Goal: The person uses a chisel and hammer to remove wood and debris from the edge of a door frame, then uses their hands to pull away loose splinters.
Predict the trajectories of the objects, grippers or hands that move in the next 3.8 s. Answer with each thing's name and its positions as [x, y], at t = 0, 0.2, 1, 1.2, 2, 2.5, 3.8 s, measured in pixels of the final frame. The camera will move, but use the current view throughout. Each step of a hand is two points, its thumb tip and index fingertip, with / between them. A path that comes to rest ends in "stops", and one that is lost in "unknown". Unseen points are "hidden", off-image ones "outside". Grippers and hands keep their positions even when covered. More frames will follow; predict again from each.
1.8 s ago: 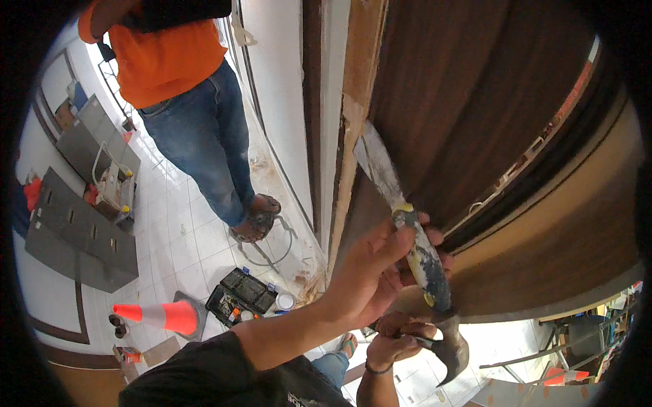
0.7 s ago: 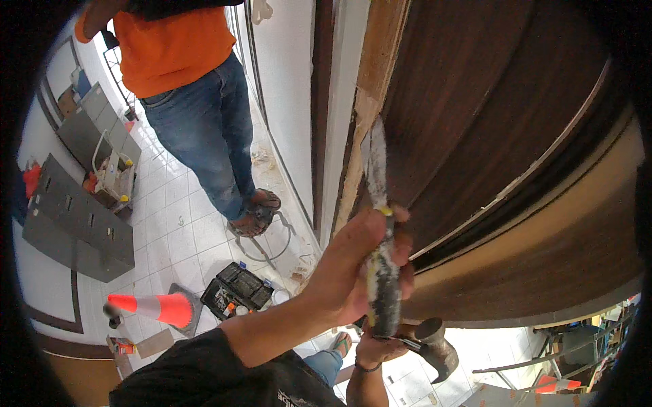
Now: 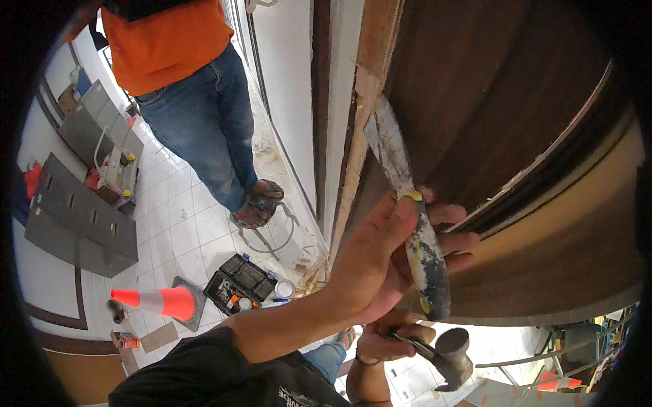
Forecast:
paint-stained putty knife with black and yellow handle: [411, 201] [417, 198] [415, 194] [422, 195] [387, 195] [320, 180] [388, 317]
claw hammer with black grip: [428, 351] [434, 339] [428, 361] [430, 357] [435, 333] [428, 329] [429, 372]
left hand: [395, 199]/[426, 194] [401, 194]/[430, 185] [386, 185]/[419, 178] [397, 181]/[426, 177] [363, 167]/[404, 169] [314, 156]/[346, 149] [380, 108]/[362, 55]
right hand: [411, 354]/[400, 326] [414, 336]/[402, 318] [409, 347]/[405, 321] [410, 350]/[397, 331] [415, 324]/[404, 312] [412, 330]/[403, 315] [382, 364]/[402, 355]

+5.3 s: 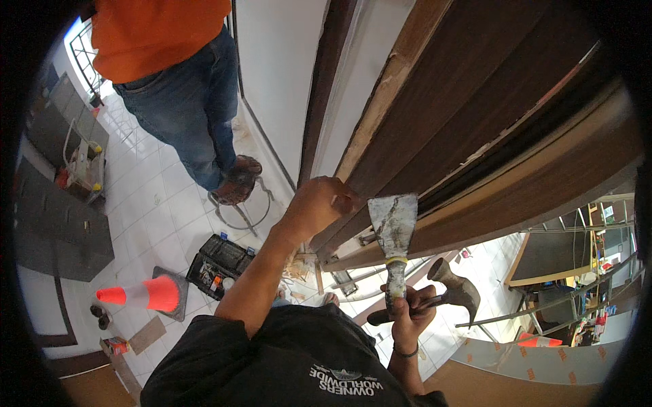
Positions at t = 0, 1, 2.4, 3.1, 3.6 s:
paint-stained putty knife with black and yellow handle: [396, 258] [434, 154] [467, 127] stops
claw hammer with black grip: [434, 301] [488, 284] [491, 268] stops
left hand: [349, 210]/[349, 201] [449, 180]/[449, 162] [484, 141]/[481, 132] [488, 139]/[484, 130] [489, 135]/[486, 128]
right hand: [397, 298]/[414, 301] [485, 291]/[463, 271] [488, 275]/[469, 256] [485, 276]/[468, 254] [487, 275]/[471, 251]

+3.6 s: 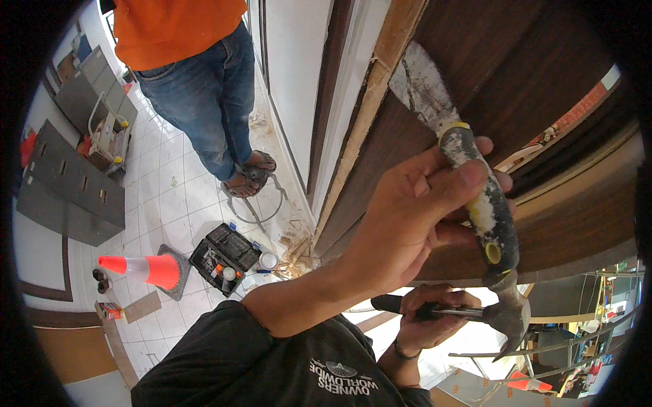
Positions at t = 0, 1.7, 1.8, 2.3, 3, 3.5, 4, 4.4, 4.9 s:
paint-stained putty knife with black and yellow handle: [458, 144] [464, 147] [465, 146] [461, 146] [465, 145] [465, 143] [468, 146] [451, 160] [462, 158]
claw hammer with black grip: [472, 313] [473, 320] [471, 323] [470, 338] [475, 313] [474, 323] [476, 310] [484, 299] [477, 310]
left hand: [477, 160]/[484, 152] [476, 164]/[483, 150] [475, 164]/[483, 150] [472, 160]/[480, 152] [483, 160]/[489, 161] [482, 157]/[485, 156] [475, 161]/[483, 158] [468, 194]/[480, 183] [475, 184]/[481, 172]
right hand: [463, 324]/[454, 291] [460, 327]/[454, 295] [459, 328]/[453, 296] [454, 336]/[445, 312] [461, 319]/[449, 295] [457, 332]/[447, 306] [462, 313]/[454, 293] [473, 301]/[467, 272] [470, 313]/[458, 291]

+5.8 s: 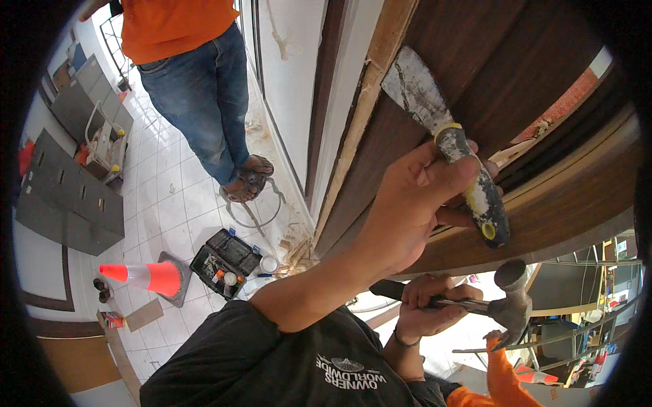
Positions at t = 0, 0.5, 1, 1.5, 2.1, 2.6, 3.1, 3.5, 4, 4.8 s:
paint-stained putty knife with black and yellow handle: [452, 140] [451, 136] [456, 134] [459, 131] [458, 130] [458, 128] [455, 120] [440, 147] [409, 137] [412, 145]
claw hammer with black grip: [475, 306] [474, 304] [475, 305] [475, 305] [474, 306] [475, 305] [475, 302] [433, 293] [416, 273] [418, 265]
left hand: [466, 156]/[472, 150] [469, 151]/[475, 145] [471, 150]/[479, 142] [481, 147]/[484, 141] [478, 146]/[481, 140] [477, 143]/[481, 138] [476, 134]/[482, 131] [408, 161]/[435, 136] [389, 163]/[415, 129] [391, 140]/[425, 132]
right hand: [465, 314]/[452, 291] [463, 314]/[452, 290] [464, 313]/[452, 290] [463, 315]/[452, 290] [464, 315]/[450, 291] [464, 313]/[450, 289] [465, 311]/[450, 287] [409, 290]/[408, 269] [400, 290]/[410, 252] [404, 288]/[413, 240]

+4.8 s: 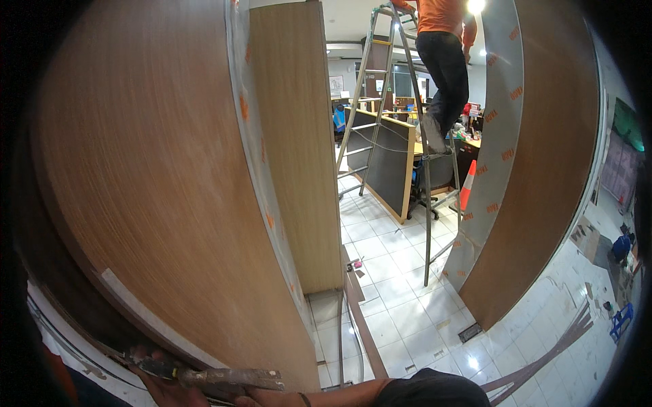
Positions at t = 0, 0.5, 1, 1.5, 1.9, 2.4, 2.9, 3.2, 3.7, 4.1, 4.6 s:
paint-stained putty knife with black and yellow handle: [143, 361] [143, 371] [130, 351] stops
claw hammer with black grip: [232, 383] [242, 390] [254, 367] [260, 365] [262, 361] [253, 366] [256, 364] [255, 365] [260, 367] [259, 367] [302, 384]
left hand: [138, 371]/[137, 351] [146, 382]/[138, 355] [131, 358]/[136, 336] [132, 354]/[138, 331] stops
right hand: [239, 401]/[218, 377] outside/[234, 394] [250, 384]/[243, 372] [250, 382]/[249, 372] [251, 377]/[247, 364] [246, 385]/[239, 372] [250, 380]/[242, 369] [253, 381]/[246, 372] [246, 386]/[249, 373] [248, 382]/[252, 375] [283, 398]/[275, 386]

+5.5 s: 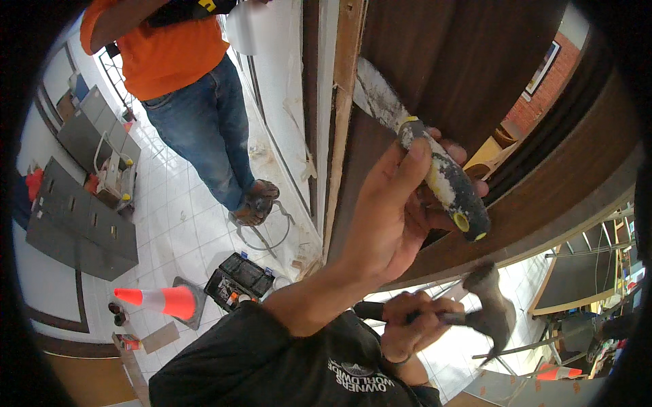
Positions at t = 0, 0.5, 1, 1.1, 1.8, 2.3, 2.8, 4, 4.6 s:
claw hammer with black grip: [455, 318] [462, 332] [455, 306] [454, 300] [455, 305] [451, 303] [466, 361] [451, 303] [456, 305]
right hand: [419, 314]/[416, 317] [436, 317]/[429, 299] [429, 304]/[422, 291] [431, 301]/[421, 288] [433, 299]/[425, 289] [429, 292]/[414, 294] [415, 307]/[424, 301] [427, 293]/[423, 286] [430, 301]/[423, 292]

